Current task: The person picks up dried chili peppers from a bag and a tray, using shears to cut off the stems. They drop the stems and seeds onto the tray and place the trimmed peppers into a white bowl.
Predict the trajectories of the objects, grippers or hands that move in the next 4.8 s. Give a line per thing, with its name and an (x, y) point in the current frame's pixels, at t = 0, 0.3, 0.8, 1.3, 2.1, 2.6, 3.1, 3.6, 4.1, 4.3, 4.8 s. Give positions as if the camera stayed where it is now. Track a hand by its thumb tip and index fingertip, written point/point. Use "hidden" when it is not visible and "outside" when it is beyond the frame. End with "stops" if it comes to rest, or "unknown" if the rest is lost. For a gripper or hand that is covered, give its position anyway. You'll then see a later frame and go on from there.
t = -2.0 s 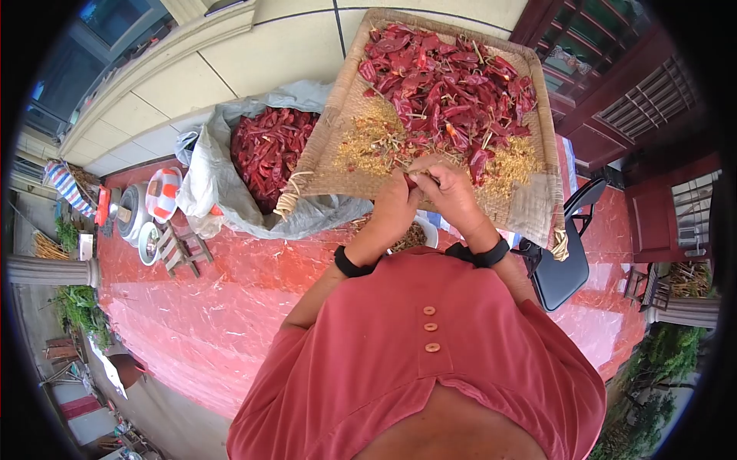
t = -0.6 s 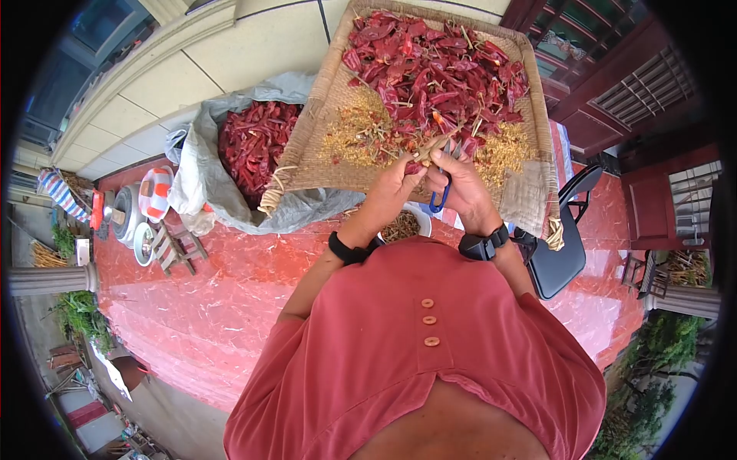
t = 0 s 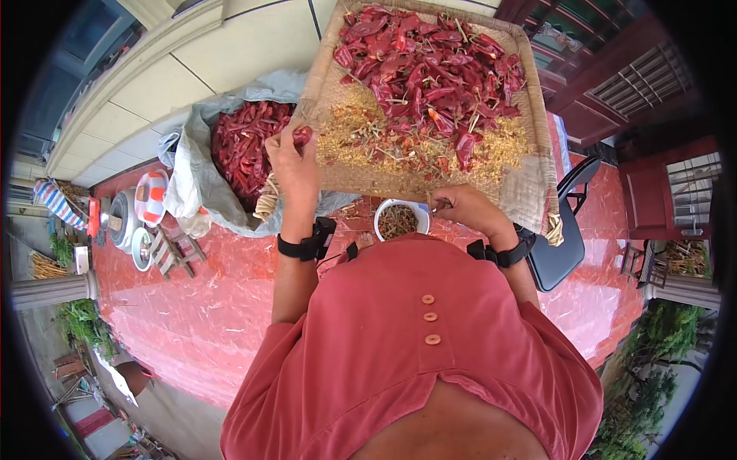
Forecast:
blue-handled shears: (442, 206) (477, 155) (482, 133) (482, 133) (431, 156) (435, 162) (431, 159) (449, 163) (434, 207) (439, 197) (433, 122)
dried red chili pepper: (465, 148) (465, 148) (465, 148) (464, 154) (397, 168) (400, 170) (389, 171) (375, 167) (323, 154) (258, 133) hidden
left hand: (315, 138)/(301, 122) (286, 132)/(260, 115) (393, 185)/(397, 170) (405, 191)/(409, 179) (415, 175)/(406, 165) (418, 174)/(414, 174) (408, 172)/(398, 173) (393, 166)/(386, 169) (344, 151)/(337, 145) (271, 124)/(252, 123) (380, 162)/(387, 151)
right hand: (441, 212)/(439, 207) (465, 157)/(470, 151) (466, 130)/(470, 135) (463, 134)/(469, 136) (409, 165)/(408, 161) (413, 149)/(413, 152) (406, 163)/(408, 160) (423, 170)/(425, 166) (432, 215)/(430, 207) (435, 208)/(432, 197) (430, 130)/(435, 115)

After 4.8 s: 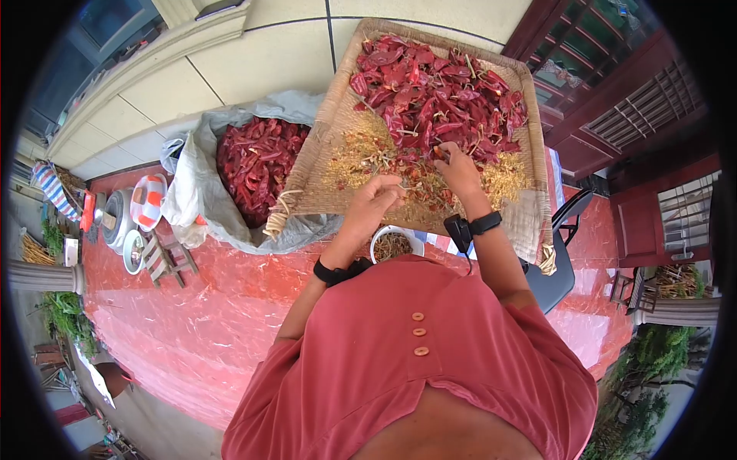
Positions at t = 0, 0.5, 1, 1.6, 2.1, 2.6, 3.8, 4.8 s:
blue-handled shears: (441, 155) (448, 197) (447, 197) (439, 182) (442, 193) (444, 208) (443, 184) (439, 223)
dried red chili pepper: hidden (429, 169) (396, 180) (409, 200) (408, 195) (420, 198) (412, 186) (420, 199)
left hand: (393, 191)/(399, 181) (411, 185)/(416, 188) (412, 194)/(409, 190) (421, 202)/(416, 178) (419, 198)/(410, 200) (423, 207)/(409, 205) (414, 189)/(411, 186) (419, 202)/(418, 199)
right hand: (437, 162)/(443, 148) (438, 204)/(433, 189) (426, 204)/(424, 196) (417, 181)/(416, 177) (419, 191)/(420, 185) (428, 185)/(428, 186) (422, 183)/(421, 184) (434, 180)/(429, 184)

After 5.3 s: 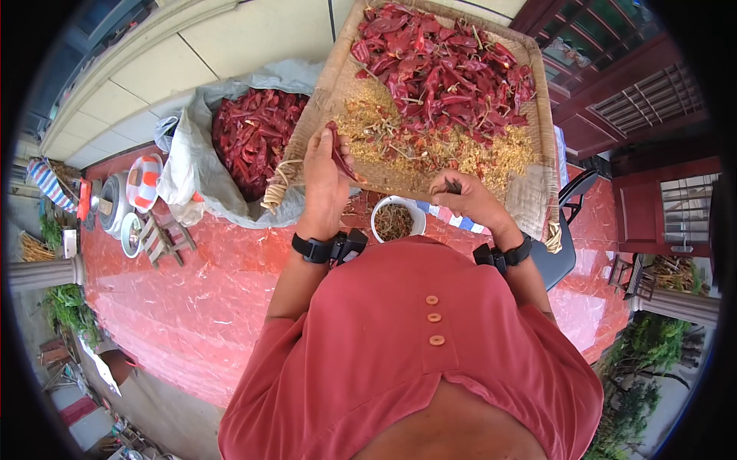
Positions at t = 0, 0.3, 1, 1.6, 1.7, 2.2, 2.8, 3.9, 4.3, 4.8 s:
blue-handled shears: (451, 187) (447, 183) (453, 126) (452, 137) (446, 139) (451, 141) (449, 169) (434, 160) (428, 131) (450, 147)
dried red chili pepper: hidden hidden (432, 112) (413, 141) (409, 141) (415, 134) (423, 156) hidden hidden hidden
left hand: (324, 131)/(335, 129) (235, 112)/(240, 113) (385, 143)/(394, 143) (405, 141)/(407, 128) (402, 144)/(401, 127) (421, 145)/(412, 108) (427, 164)/(420, 172) (284, 112)/(262, 108) (378, 150)/(379, 140) (400, 144)/(402, 138)
right hand: (434, 201)/(434, 195) (433, 195)/(430, 190) (438, 122)/(441, 115) (426, 136)/(426, 129) (423, 136)/(424, 130) (427, 136)/(429, 132) (430, 147)/(432, 150) (426, 166)/(427, 160) (422, 130)/(421, 123) (436, 143)/(440, 132)

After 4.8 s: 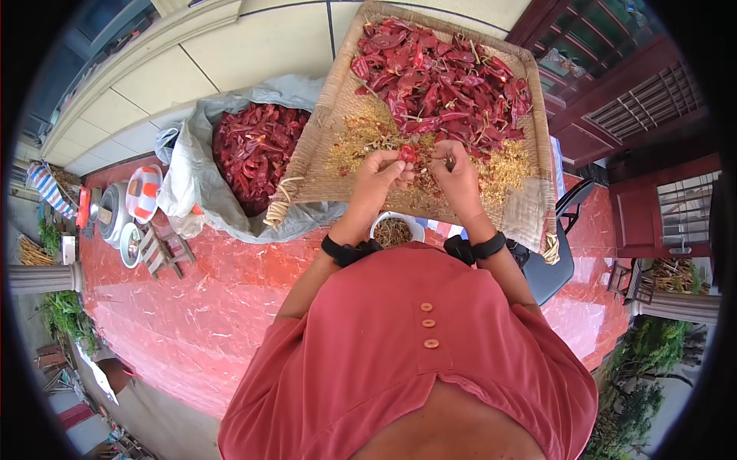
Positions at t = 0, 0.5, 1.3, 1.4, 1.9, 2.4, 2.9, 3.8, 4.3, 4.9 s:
blue-handled shears: (449, 164) (449, 157) (468, 131) (467, 140) (425, 164) (442, 169) (437, 216) (485, 118) (510, 169) (486, 193)
dried red chili pepper: hidden hidden (449, 137) (446, 143) (413, 165) (413, 166) (317, 126) hidden hidden hidden
long-stemmed red chili pepper: hidden hidden hidden hidden hidden hidden hidden (435, 123) (457, 137) (464, 171)
left hand: (400, 162)/(402, 156) (257, 126)/(257, 126) (394, 157)/(389, 145) (417, 159)/(397, 129) (415, 165)/(415, 159) (413, 167)/(414, 165) (319, 132)/(318, 117) (381, 189)/(385, 176) (449, 160)/(428, 120) (471, 180)/(465, 158)
right hand: (435, 161)/(439, 150) (442, 137)/(439, 129) (449, 119)/(443, 117) (448, 129)/(443, 129) (420, 161)/(418, 151) (431, 146)/(420, 148) (429, 226)/(427, 218) (473, 110)/(476, 108) (509, 145)/(498, 140) (476, 168)/(469, 158)

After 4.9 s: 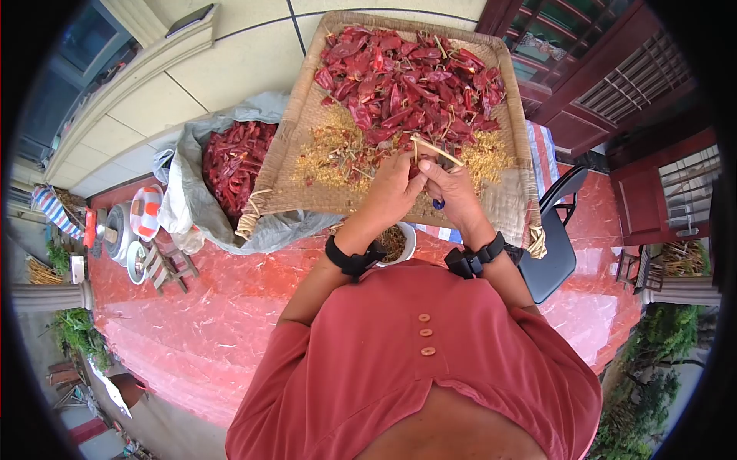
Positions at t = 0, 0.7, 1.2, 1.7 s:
blue-handled shears: (439, 187) (439, 195) (432, 207) (415, 195)
long-stemmed red chili pepper: (415, 168) (415, 184) (408, 192) (382, 181)
left hand: (424, 176)/(417, 155) (421, 190)/(416, 191) (414, 198)/(412, 193) (392, 189)/(391, 192)
right hand: (423, 163)/(418, 154) (429, 167)/(425, 175) (421, 170)/(417, 174) (393, 188)/(392, 179)

